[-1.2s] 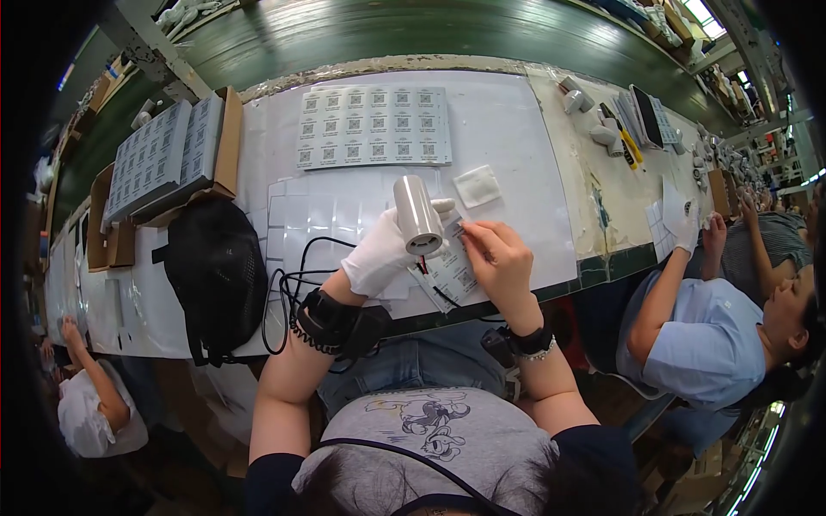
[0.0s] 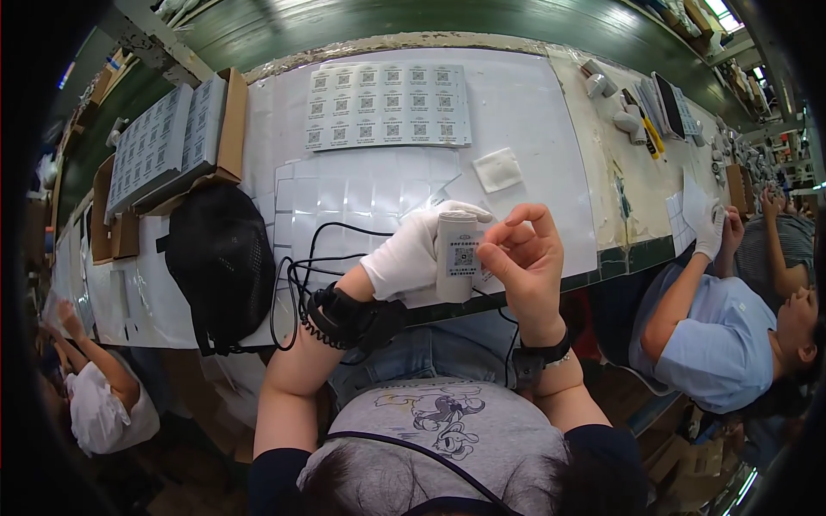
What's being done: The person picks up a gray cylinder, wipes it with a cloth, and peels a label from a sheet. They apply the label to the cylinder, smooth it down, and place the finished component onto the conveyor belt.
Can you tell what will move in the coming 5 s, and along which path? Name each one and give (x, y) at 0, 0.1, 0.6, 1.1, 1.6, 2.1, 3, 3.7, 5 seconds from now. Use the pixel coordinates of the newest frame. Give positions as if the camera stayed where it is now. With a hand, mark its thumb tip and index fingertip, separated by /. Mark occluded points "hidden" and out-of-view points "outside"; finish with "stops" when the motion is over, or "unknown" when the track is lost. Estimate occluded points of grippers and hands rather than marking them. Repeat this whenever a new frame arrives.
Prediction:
gray cylinder component: (456, 258) (455, 259) (454, 261) (453, 263) (454, 260) (449, 248) (462, 238) (453, 258) (497, 258)
QR code label: (463, 255) (464, 255) (463, 253) (463, 253) (462, 253) (455, 241) (470, 226) (457, 248) (516, 249)
left hand: (462, 270)/(485, 222) (462, 270)/(485, 222) (457, 269)/(483, 223) (464, 273)/(484, 223) (465, 273)/(485, 222) (464, 262)/(475, 214) (453, 248)/(457, 224) (464, 218)/(483, 227) (487, 333)/(492, 274)

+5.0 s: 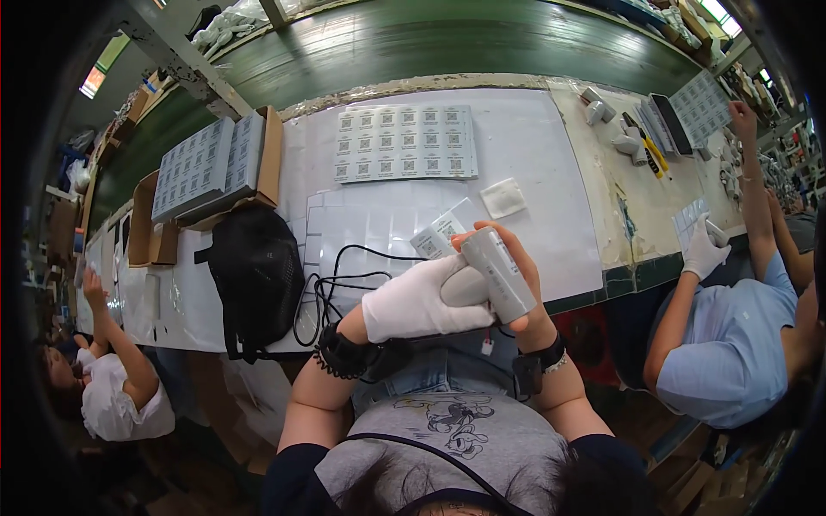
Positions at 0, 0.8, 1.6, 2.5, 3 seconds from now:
gray cylinder component: (497, 275) (175, 295) stops
partly used QR label sheet: (441, 235) (470, 255) (476, 241) (497, 250) (497, 249)
left hand: (484, 338)/(490, 287) (166, 293)/(172, 290) (273, 283)/(265, 252) (492, 268)/(492, 241) (480, 259)/(483, 230)
right hand: (512, 344)/(473, 221) (505, 270)/(502, 232) (517, 249)/(520, 230) (558, 255)/(563, 256) (598, 131)/(626, 93)

